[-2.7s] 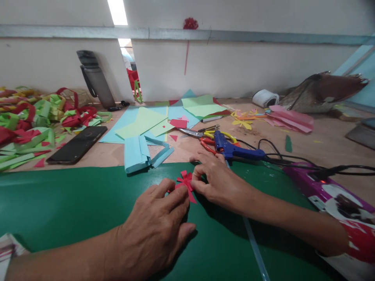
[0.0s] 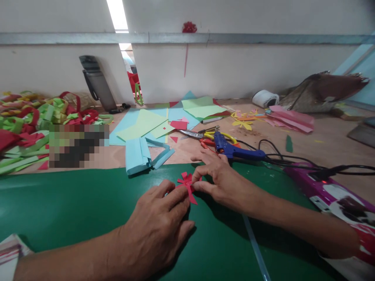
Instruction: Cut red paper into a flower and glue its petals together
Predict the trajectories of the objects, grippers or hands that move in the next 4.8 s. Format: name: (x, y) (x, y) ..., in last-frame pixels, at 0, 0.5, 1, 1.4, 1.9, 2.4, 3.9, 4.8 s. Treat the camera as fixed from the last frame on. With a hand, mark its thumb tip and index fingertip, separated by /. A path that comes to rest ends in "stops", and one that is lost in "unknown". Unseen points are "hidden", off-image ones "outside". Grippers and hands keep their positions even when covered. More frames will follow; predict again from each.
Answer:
left hand: (194, 221)/(194, 210) (193, 223)/(193, 212) (194, 222)/(193, 211) (193, 224)/(192, 212) (190, 215)/(190, 213) (184, 206)/(184, 201) (183, 199)/(186, 201) (184, 191)/(184, 199)
right hand: (194, 184)/(194, 189) (193, 179)/(194, 189) (192, 181)/(189, 184) (186, 182)/(186, 185) (192, 182)/(184, 182) (194, 179)/(187, 183) (204, 200)/(205, 206) (197, 191)/(195, 191)

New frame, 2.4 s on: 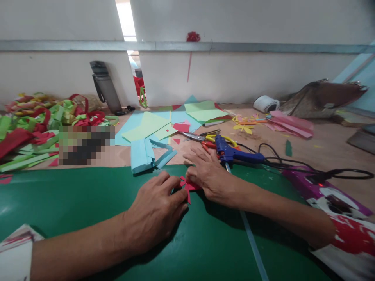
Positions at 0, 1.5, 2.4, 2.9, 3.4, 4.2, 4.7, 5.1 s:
left hand: (187, 203)/(186, 199) (185, 196)/(188, 199) (187, 189)/(186, 197) (184, 188)/(184, 198) (183, 198)/(186, 198) (189, 220)/(187, 207) (182, 191)/(182, 195) (182, 183)/(182, 193)
right hand: (195, 179)/(189, 183) (205, 199)/(206, 204) (199, 190)/(196, 190) (191, 189)/(186, 185) (189, 183)/(191, 191) (187, 186)/(190, 186) (189, 189)/(191, 191) (191, 190)/(194, 190)

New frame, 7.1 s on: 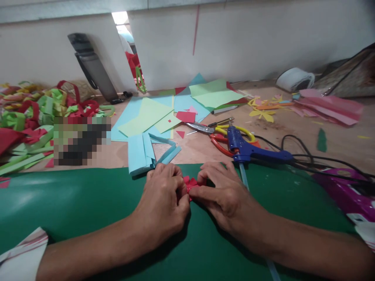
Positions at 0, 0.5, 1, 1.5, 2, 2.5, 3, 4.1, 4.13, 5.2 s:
left hand: (183, 192)/(183, 199) (184, 192)/(182, 199) (187, 193)/(189, 197) (186, 199)/(192, 199) stops

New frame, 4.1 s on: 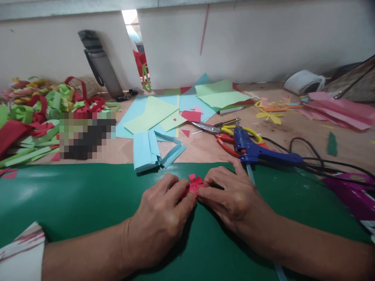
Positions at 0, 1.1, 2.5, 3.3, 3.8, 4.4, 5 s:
left hand: (192, 200)/(198, 197) (193, 199)/(197, 196) (192, 202)/(196, 200) (193, 202)/(196, 200) (192, 203)/(196, 200) (198, 209)/(198, 205) (197, 210)/(200, 205)
right hand: (201, 191)/(198, 198) (203, 192)/(201, 200) (200, 185)/(208, 196) (201, 183)/(205, 191) (200, 182)/(201, 191) (197, 183)/(196, 193) (197, 188)/(198, 193)

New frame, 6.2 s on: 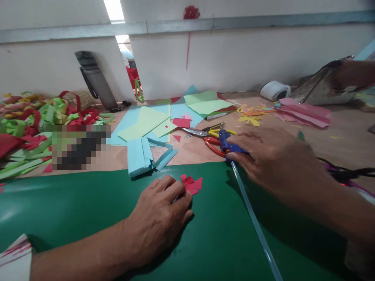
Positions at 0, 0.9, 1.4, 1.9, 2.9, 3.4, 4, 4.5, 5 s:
red paper flower: (190, 184) (188, 187) (186, 187) (188, 187) (191, 187) (192, 188) stops
left hand: (191, 210)/(191, 203) (194, 222)/(188, 209) (189, 217)/(189, 205) (186, 210)/(184, 199) (184, 191)/(186, 198) (182, 193)/(186, 198) (184, 199)/(191, 203) (184, 203)/(192, 207) (187, 207)/(188, 199)
right hand: (230, 153)/(227, 150) (237, 173)/(219, 172) (213, 192)/(189, 195) (218, 186)/(197, 188) (199, 187)/(194, 194) (201, 185)/(202, 195) (199, 196)/(199, 203) (200, 196)/(202, 205) (201, 195)/(201, 206)

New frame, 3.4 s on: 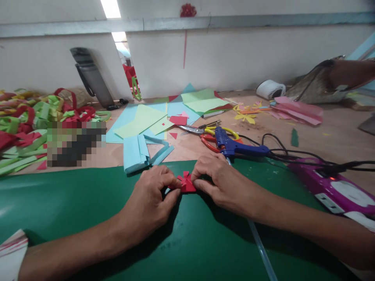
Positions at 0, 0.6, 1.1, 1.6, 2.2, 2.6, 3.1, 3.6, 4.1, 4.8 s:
left hand: (177, 188)/(180, 193) (179, 194)/(185, 197) (179, 197)/(187, 201) (181, 201)/(183, 194) (180, 197)/(179, 208) (184, 199)/(185, 202) (183, 198)/(184, 204) (173, 195)/(169, 202) (175, 197)/(172, 207) (177, 193)/(182, 194)
right hand: (195, 180)/(196, 190) (193, 190)/(193, 197) (194, 191)/(196, 200) (195, 189)/(195, 201) (194, 190)/(195, 201) (192, 193)/(194, 200) (192, 192)/(198, 200) (192, 190)/(201, 200) (196, 184)/(197, 195) (202, 171)/(199, 187)

